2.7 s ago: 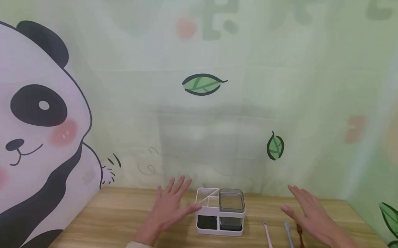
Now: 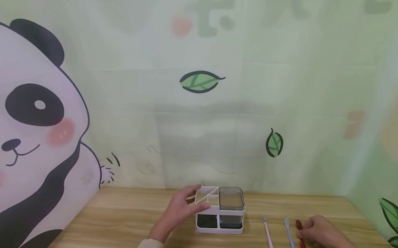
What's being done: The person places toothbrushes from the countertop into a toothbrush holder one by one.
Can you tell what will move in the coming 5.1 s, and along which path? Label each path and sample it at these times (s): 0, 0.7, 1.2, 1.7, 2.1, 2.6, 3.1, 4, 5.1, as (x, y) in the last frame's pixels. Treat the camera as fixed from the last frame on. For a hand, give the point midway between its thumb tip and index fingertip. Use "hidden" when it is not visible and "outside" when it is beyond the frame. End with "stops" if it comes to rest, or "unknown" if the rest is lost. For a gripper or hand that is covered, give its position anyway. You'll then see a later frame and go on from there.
red toothbrush: (302, 241) (307, 240) (306, 235) (306, 230) (297, 220) (281, 208) (261, 193) (232, 176) (216, 183)

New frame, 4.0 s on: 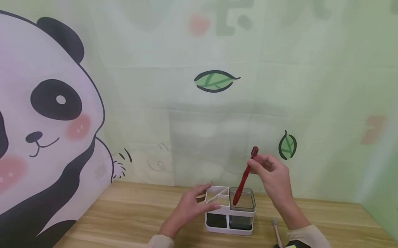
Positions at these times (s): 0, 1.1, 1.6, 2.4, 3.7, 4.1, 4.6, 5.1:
red toothbrush: (244, 176) (227, 183) (225, 190) (221, 197) stops
right hand: (244, 158) (224, 164) (221, 171) (216, 179) (229, 178) (243, 181) (256, 185) (268, 190)

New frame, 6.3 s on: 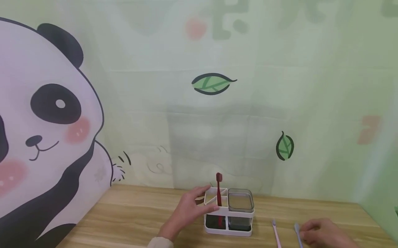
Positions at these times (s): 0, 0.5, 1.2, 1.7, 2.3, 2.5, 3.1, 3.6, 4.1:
light blue toothbrush: (300, 242) (304, 242) (306, 240) (307, 233) (296, 215) (289, 211) (271, 197) (252, 189) (240, 183)
right hand: (291, 225) (289, 228) (290, 227) (289, 213) (282, 189) (278, 184) (264, 173) (249, 168) (240, 164)

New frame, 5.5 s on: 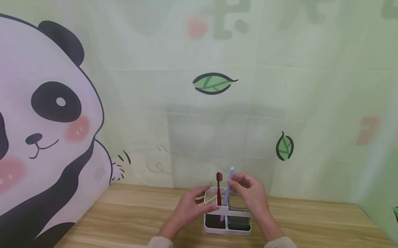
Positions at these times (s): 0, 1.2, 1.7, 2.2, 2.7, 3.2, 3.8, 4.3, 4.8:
right hand: (225, 175) (222, 181) (223, 181) (227, 179) (240, 178) (254, 184) (262, 192) (265, 202) (269, 214)

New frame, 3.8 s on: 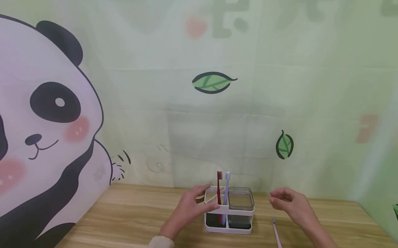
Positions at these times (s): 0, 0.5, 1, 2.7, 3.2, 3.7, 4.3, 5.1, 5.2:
pink toothbrush: (278, 240) (278, 240) (278, 240) (283, 238) (284, 231) (281, 226) (274, 211) (253, 188) (252, 186)
right hand: (262, 191) (265, 201) (269, 213) (269, 220) (267, 208) (264, 201) (261, 183) (252, 165) (251, 165)

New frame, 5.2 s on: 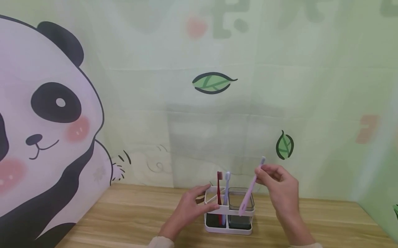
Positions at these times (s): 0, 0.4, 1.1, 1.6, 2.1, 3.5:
pink toothbrush: (252, 186) (246, 181) (238, 181) (231, 189) (228, 195) (226, 203)
right hand: (251, 165) (248, 162) (240, 163) (232, 169) (227, 174) (224, 183)

